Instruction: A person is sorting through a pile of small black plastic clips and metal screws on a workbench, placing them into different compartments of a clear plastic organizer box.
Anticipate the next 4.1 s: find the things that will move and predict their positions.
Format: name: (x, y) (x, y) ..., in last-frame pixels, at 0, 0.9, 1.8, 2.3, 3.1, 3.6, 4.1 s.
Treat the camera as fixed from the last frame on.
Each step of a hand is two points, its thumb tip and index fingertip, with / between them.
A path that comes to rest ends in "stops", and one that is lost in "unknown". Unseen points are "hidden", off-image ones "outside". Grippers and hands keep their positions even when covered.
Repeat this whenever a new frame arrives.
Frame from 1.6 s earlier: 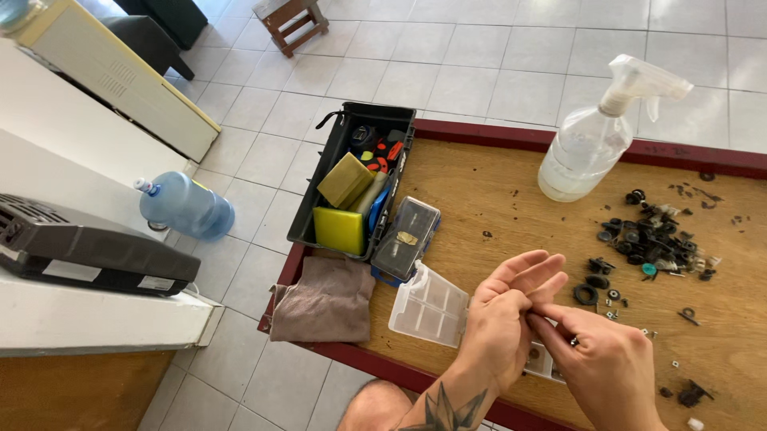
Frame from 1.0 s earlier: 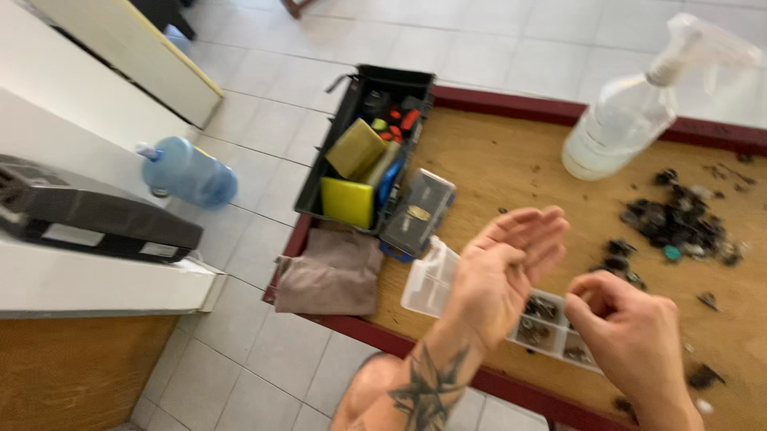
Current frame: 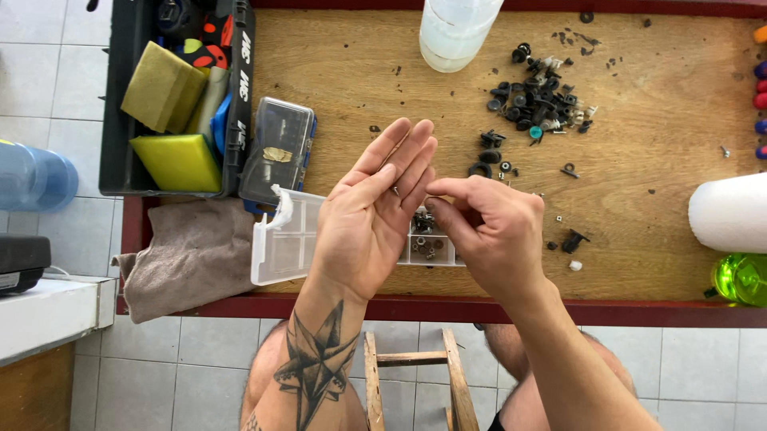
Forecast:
handful of small screws: (395, 190) (377, 186) (438, 194) hidden hidden hidden hidden
left hand: (395, 174)/(407, 131) (372, 165)/(390, 129) (380, 170)/(456, 153) (435, 190)/(456, 148) (365, 147)/(374, 182) (378, 156)/(358, 215) (409, 157)/(406, 210)
right hand: (429, 204)/(427, 195) (431, 238)/(433, 239) (440, 193)/(441, 188) (443, 199)/(446, 204) (488, 201)/(481, 189) (563, 234)/(549, 221) (518, 239)/(520, 231)

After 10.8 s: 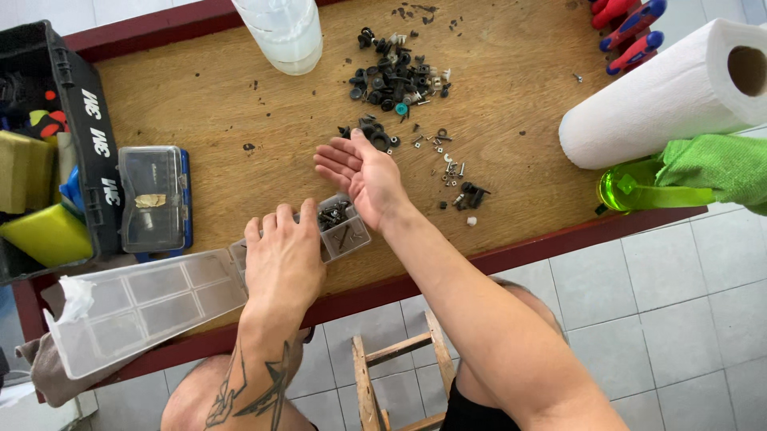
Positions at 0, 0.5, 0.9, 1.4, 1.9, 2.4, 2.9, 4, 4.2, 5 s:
clear plastic organizer box: (249, 263) (258, 251) (270, 243) (283, 241) (273, 249) stops
thin dark screw: hidden hidden hidden hidden (444, 140) (344, 188) (332, 210) hidden hidden hidden
silver bolt: hidden hidden hidden hidden hidden hidden hidden (455, 167) (457, 162) (337, 187)
left hand: (306, 264)/(309, 209) (330, 267)/(323, 203) (350, 257)/(344, 189) (361, 257)/(361, 191) (369, 243)/(359, 186) (323, 203)/(328, 197) (328, 223)/(331, 224) (333, 217)/(333, 202) (337, 216)/(336, 200) (330, 199)/(333, 187)
right hand: (355, 133)/(331, 146) (401, 124)/(376, 145) (419, 98)/(401, 98) (469, 133)/(445, 131) (454, 147)/(450, 144) (356, 196)/(347, 188) (374, 154)/(365, 143) (469, 175)/(460, 169) (469, 170)/(464, 165) (341, 196)/(339, 183)

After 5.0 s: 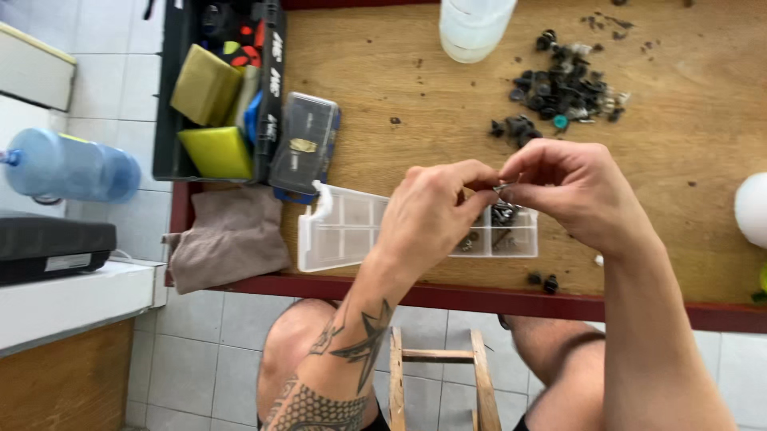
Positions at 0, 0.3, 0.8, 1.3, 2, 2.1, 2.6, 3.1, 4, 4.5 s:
silver bolt: (499, 188) (489, 180) (490, 183) (490, 193) (472, 212) (473, 210) hidden hidden hidden hidden
left hand: (496, 198)/(500, 188) (482, 190)/(484, 184) (472, 196)/(487, 190) (475, 200)/(489, 193) (462, 225)/(466, 223) (469, 225)/(472, 218) (481, 220)/(481, 208) (481, 211)/(477, 196) (480, 215)/(478, 199) (490, 221)/(483, 204)
right hand: (501, 198)/(503, 185) (499, 185)/(494, 182) (502, 188)/(494, 187) (499, 203)/(497, 206) (577, 172)/(571, 162) (607, 173)/(606, 162) (614, 210)/(605, 202) (611, 179)/(602, 172) (618, 151)/(614, 130) (593, 151)/(595, 133)

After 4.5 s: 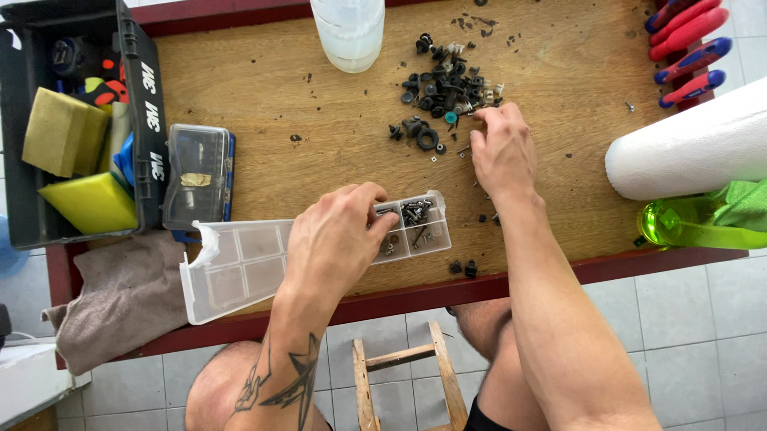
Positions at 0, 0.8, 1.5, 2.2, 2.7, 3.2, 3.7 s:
slim silver screw: (471, 114) (485, 132) (461, 152) (401, 171) (343, 182) hidden hidden
left hand: (392, 224)/(385, 208) (377, 213)/(371, 198) (382, 215)/(371, 204) (371, 204)/(375, 201) (339, 192)/(345, 185) (332, 205)/(337, 203) (351, 219)/(352, 221)
right hand: (479, 139)/(478, 122) (495, 134)/(492, 130) (470, 160)/(461, 156) (419, 184)/(412, 178) (358, 191)/(352, 188) (380, 152)/(372, 148) (418, 157)/(414, 151)

